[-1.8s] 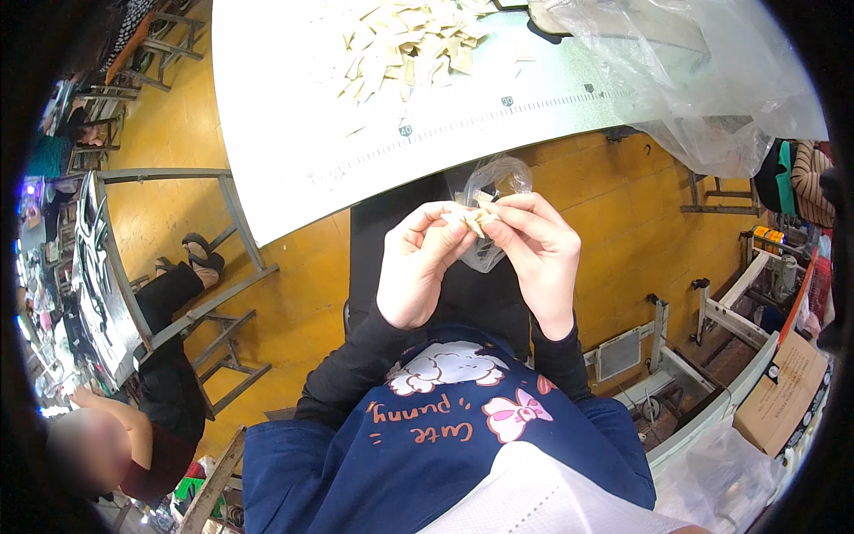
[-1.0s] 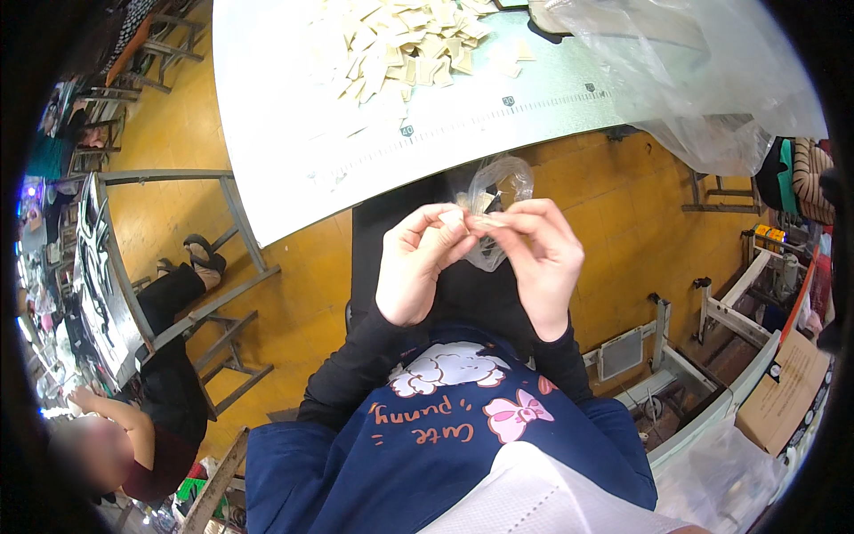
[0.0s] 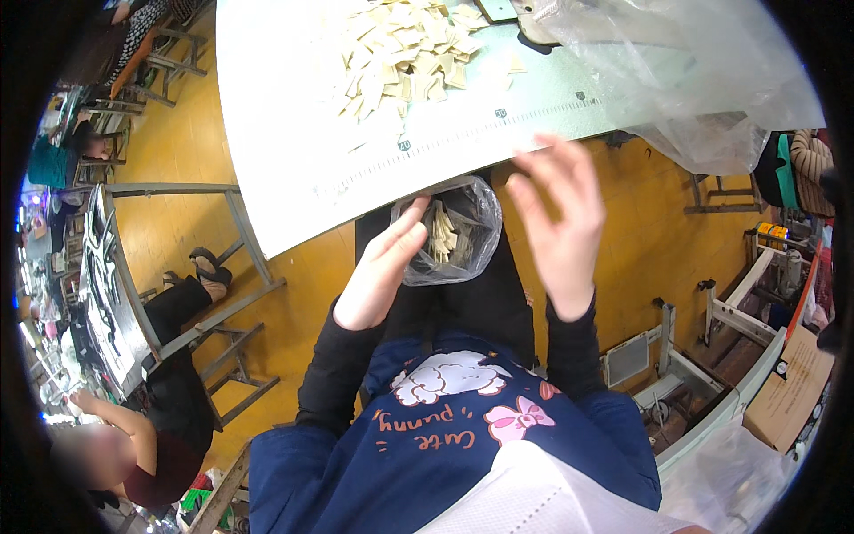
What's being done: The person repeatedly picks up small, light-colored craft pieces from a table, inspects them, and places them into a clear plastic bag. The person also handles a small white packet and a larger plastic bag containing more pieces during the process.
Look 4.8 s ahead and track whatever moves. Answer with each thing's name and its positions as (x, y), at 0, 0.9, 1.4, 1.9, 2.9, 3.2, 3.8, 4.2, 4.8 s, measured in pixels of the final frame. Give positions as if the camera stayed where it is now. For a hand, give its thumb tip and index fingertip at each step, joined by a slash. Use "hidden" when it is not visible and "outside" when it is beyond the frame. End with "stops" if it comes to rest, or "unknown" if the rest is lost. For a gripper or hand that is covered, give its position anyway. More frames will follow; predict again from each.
small clear plastic bag: (454, 231) (429, 248) stops
cream square piece: (515, 64) (478, 127) (455, 168) (347, 155) (370, 152) (369, 152) (374, 154) hidden hidden
left hand: (416, 223)/(428, 195) (462, 233)/(490, 225) (454, 195)/(454, 167) (347, 165)/(346, 158) (365, 166)/(362, 150) (364, 165)/(360, 149) (366, 169)/(363, 154) (399, 198)/(373, 155) (365, 137)/(361, 106)
right hand: (511, 183)/(517, 148) (541, 159)/(523, 146) (462, 174)/(450, 151) (449, 204)/(440, 168) (474, 185)/(449, 174) (488, 138)/(477, 112) (461, 210)/(438, 172) (413, 194)/(407, 171) (415, 70)/(402, 23)

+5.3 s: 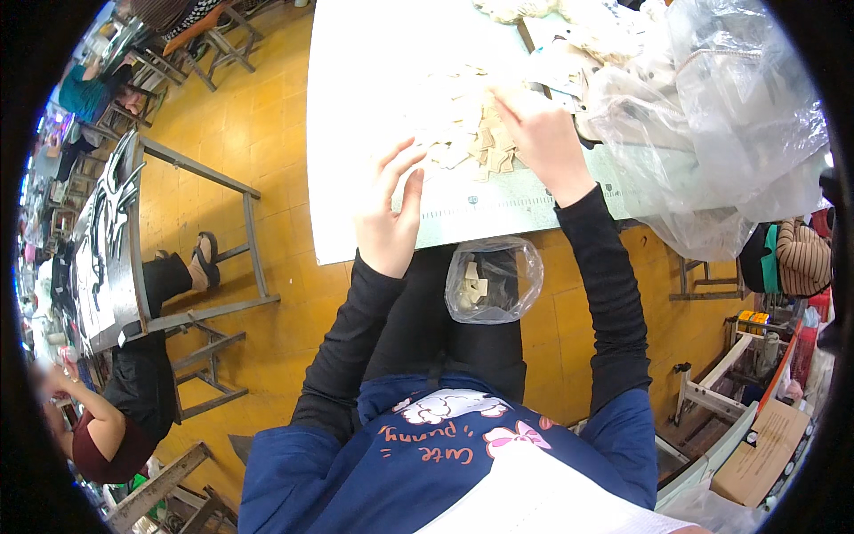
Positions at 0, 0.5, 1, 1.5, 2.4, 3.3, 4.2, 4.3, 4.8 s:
few cream square pieces: hidden (458, 174) (470, 185) (470, 193) (470, 255) (466, 276) (440, 163) hidden hidden
left hand: (420, 176)/(417, 150) (449, 173)/(459, 156) (441, 184)/(452, 172) (460, 197)/(467, 181) (451, 246)/(452, 224) (477, 284)/(479, 263) (452, 177)/(436, 150) (445, 173)/(425, 139) (483, 295)/(479, 280)
right hand: (500, 114)/(495, 91) (478, 189)/(464, 161) (487, 199)/(487, 166) (484, 199)/(484, 178) (518, 265)/(512, 249) (506, 275)/(513, 259) (476, 283)/(474, 276) (478, 279)/(477, 274) (468, 292)/(471, 279)

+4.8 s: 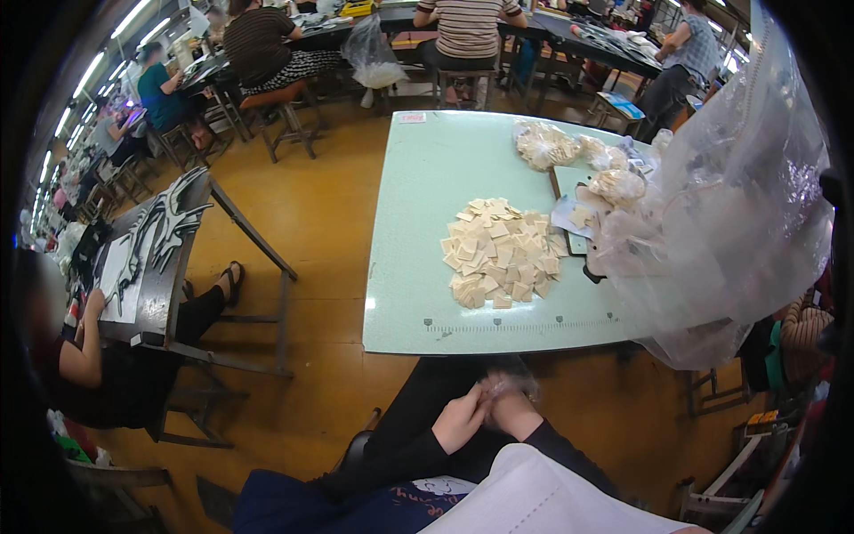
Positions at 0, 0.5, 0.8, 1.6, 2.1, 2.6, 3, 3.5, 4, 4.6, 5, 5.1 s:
small clear plastic bag: (511, 387) (517, 388) (507, 389) (536, 426) (534, 421) (531, 418) (520, 395) (508, 393) (517, 396) (515, 390) (518, 389) (525, 397)
handful of cream pieces: hidden hidden (472, 401) (511, 406) (510, 406) (539, 402) (502, 376) (510, 384) (503, 229) hidden hidden hidden
left hand: (492, 404)/(490, 392) (504, 389)/(507, 384) (548, 419)/(551, 414) (520, 394)/(524, 378) (514, 386)/(512, 380) (468, 380)/(483, 379) (469, 402)/(475, 397) (480, 390)/(496, 353) (474, 398)/(497, 361) (481, 394)/(503, 355) (481, 396)/(503, 354) (495, 404)/(520, 363)
right hand: (478, 404)/(482, 392) (471, 400)/(472, 399) (469, 401)/(483, 384) (528, 382)/(510, 373) (524, 389)/(509, 381) (517, 409)/(514, 400) (499, 389)/(498, 375) (504, 393)/(509, 382) (495, 233)/(503, 222) (485, 258)/(480, 217) (546, 341)/(539, 334) (541, 426)/(523, 410)

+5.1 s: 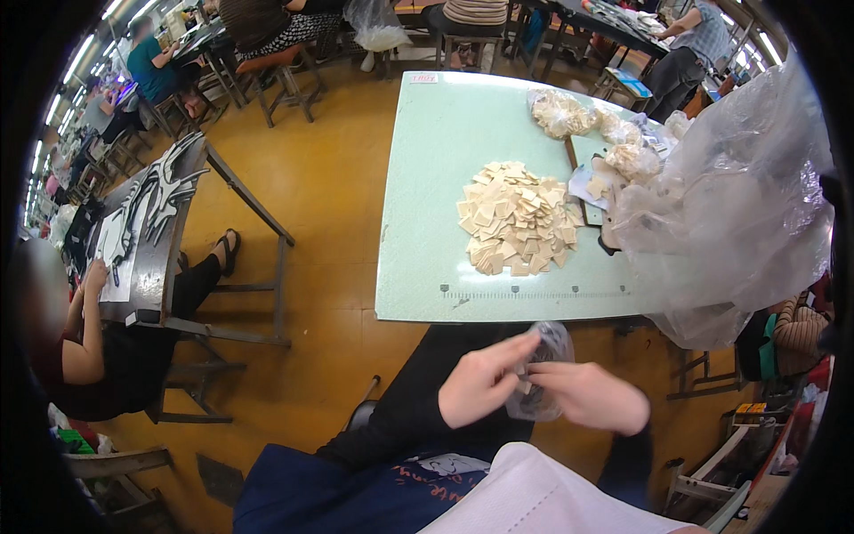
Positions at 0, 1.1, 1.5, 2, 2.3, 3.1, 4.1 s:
small clear plastic bag: (540, 368) (555, 401) (560, 399) (566, 393) (560, 392) (569, 394) (510, 351)
small stack of cream pieces: (523, 377) (522, 369) (548, 365) (560, 375) (560, 373) hidden hidden
left hand: (510, 375)/(537, 333) (520, 380)/(523, 351) (541, 355)/(543, 356) (563, 361)/(561, 354) (558, 370)/(560, 360) (543, 445)/(565, 416) (490, 355)/(500, 331)
right hand: (554, 398)/(536, 381) (553, 361)/(548, 340) (556, 379)/(565, 358) (567, 390)/(564, 362) (561, 384)/(556, 361) (538, 391)/(535, 375) (527, 349)/(529, 347)

